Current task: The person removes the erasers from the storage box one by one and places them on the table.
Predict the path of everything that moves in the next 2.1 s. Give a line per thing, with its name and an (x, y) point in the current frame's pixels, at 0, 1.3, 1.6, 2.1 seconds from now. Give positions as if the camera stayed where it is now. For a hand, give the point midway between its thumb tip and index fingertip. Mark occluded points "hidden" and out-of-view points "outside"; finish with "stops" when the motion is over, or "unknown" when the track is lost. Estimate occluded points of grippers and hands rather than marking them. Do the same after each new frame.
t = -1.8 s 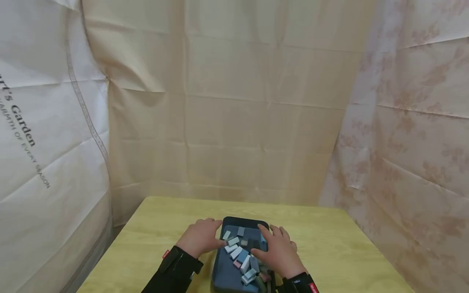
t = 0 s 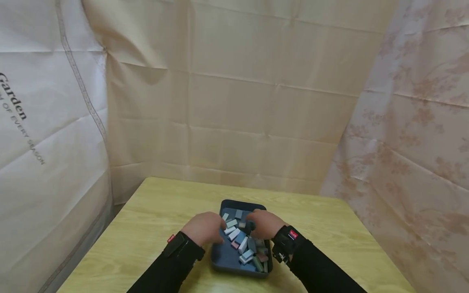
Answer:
black eraser: (249, 227) hidden hidden (279, 222)

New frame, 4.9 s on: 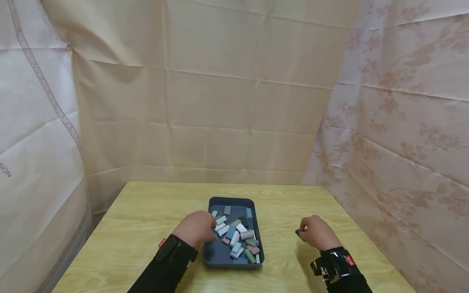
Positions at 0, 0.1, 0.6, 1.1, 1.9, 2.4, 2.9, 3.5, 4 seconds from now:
beige-gray eraser: (247, 234) (247, 234) (247, 234) (247, 234) (258, 225) (265, 220) hidden hidden hidden
right hand: (301, 233) (310, 241) (312, 247) (251, 234) (240, 236) (263, 222) (282, 236) (252, 225) (239, 232)

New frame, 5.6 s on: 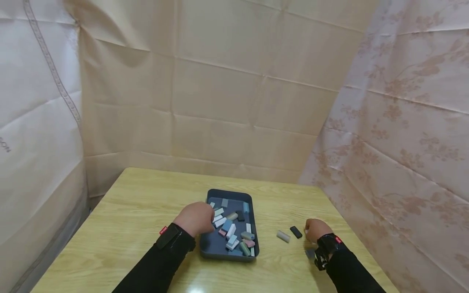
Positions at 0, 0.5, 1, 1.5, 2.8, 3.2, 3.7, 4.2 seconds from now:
gray-green eraser: (248, 235) (248, 235) (243, 234) (238, 232) hidden (280, 224) stops
blue eraser: (227, 225) (227, 225) (227, 225) (227, 225) (227, 225) (234, 220) (243, 213) (280, 240)
right hand: (307, 231) (251, 225) (243, 237) (243, 230) (240, 215) (220, 229) (239, 219) (277, 242)

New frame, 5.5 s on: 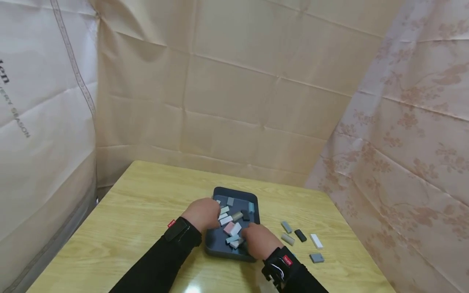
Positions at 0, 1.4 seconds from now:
right hand: (248, 241) (299, 239)

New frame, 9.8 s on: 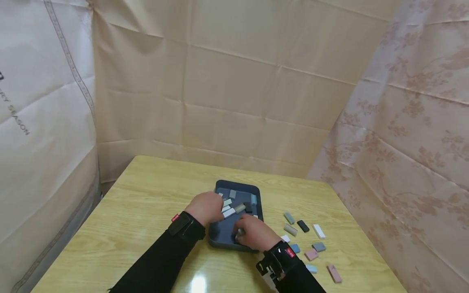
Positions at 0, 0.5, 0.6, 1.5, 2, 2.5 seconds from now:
pale gray-white eraser: (240, 234) (297, 223) (305, 229) hidden hidden hidden
right hand: (238, 234) (291, 226) (300, 232) (246, 210) stops

